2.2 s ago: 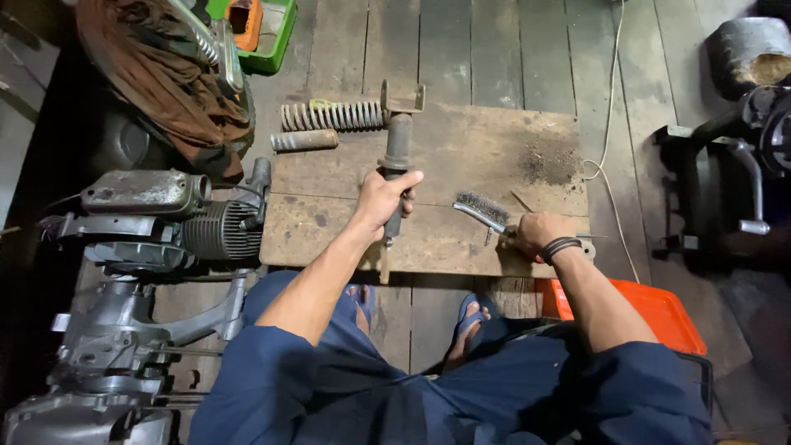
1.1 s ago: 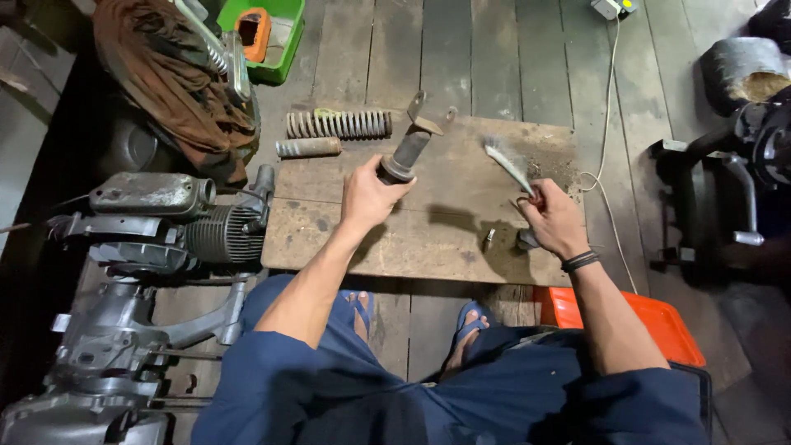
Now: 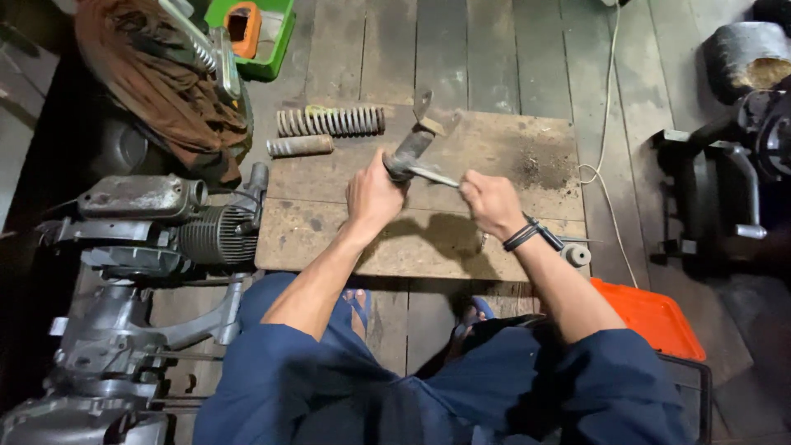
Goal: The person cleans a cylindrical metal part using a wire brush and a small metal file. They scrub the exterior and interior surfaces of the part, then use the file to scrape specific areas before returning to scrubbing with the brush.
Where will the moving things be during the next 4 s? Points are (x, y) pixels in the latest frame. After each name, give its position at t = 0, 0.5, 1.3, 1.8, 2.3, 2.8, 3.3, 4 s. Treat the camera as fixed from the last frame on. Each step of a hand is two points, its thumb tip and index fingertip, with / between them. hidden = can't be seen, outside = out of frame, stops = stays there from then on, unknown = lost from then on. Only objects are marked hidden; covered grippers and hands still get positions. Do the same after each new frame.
rusty shock absorber body with forked bracket: (404, 159) (407, 161) (432, 160) (424, 157) (428, 157) (419, 155) stops
wire brush: (438, 178) (445, 181) (450, 173) (463, 180) (448, 173) (456, 178) (458, 179) (463, 178)
left hand: (408, 183)/(395, 168) (410, 185)/(399, 172) (431, 199)/(418, 175) (424, 183)/(413, 168) (431, 192)/(416, 157) (421, 182)/(408, 158) (418, 182)/(408, 162) (412, 180)/(405, 166)
right hand: (464, 186)/(468, 193) (472, 186)/(481, 194) (477, 183)/(484, 196) (489, 187)/(497, 199) (472, 184)/(478, 197) (481, 185)/(493, 194) (483, 187)/(490, 197) (489, 184)/(498, 190)

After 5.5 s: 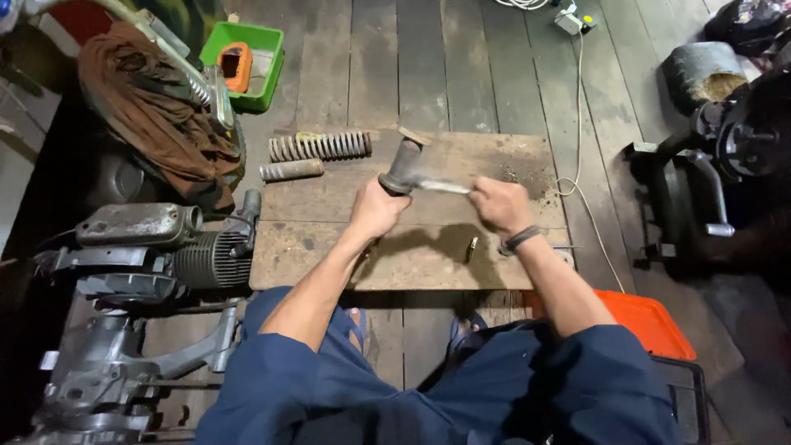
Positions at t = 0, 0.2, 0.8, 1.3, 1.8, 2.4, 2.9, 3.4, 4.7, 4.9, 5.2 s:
wire brush: (449, 187) (460, 177) (487, 162) (444, 189) (442, 197) (437, 196) (421, 202) (441, 190) (438, 189) (426, 186) (417, 191)
right hand: (467, 193)/(481, 199) (480, 182)/(488, 189) (496, 185)/(500, 179) (460, 199)/(463, 197) (465, 196)/(471, 200) (458, 197)/(468, 204) (446, 198)/(461, 202) (465, 194)/(473, 204) (462, 194)/(473, 206) (450, 192)/(461, 203) (443, 194)/(455, 206)

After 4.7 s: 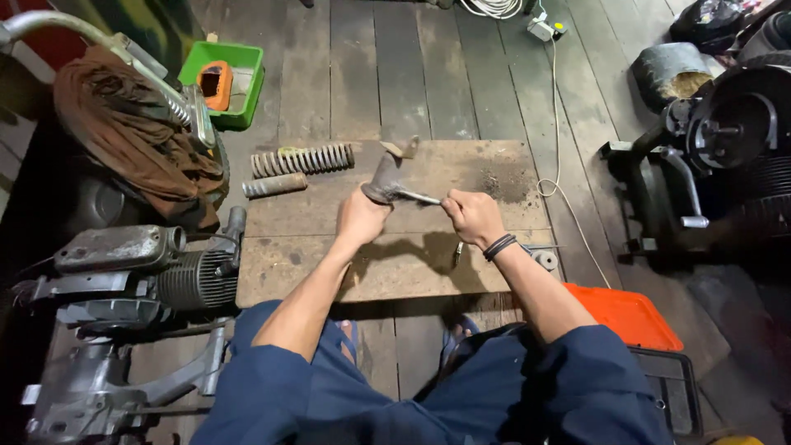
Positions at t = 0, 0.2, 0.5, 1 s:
wire brush: (420, 197) (408, 194) (399, 199) (415, 195)
left hand: (393, 211)/(383, 198) (404, 215)/(392, 207) (395, 220)/(391, 218) (392, 210)/(384, 205)
right hand: (443, 200)/(455, 211) (432, 199)/(444, 209) (425, 201)/(438, 212) (438, 196)/(453, 205)

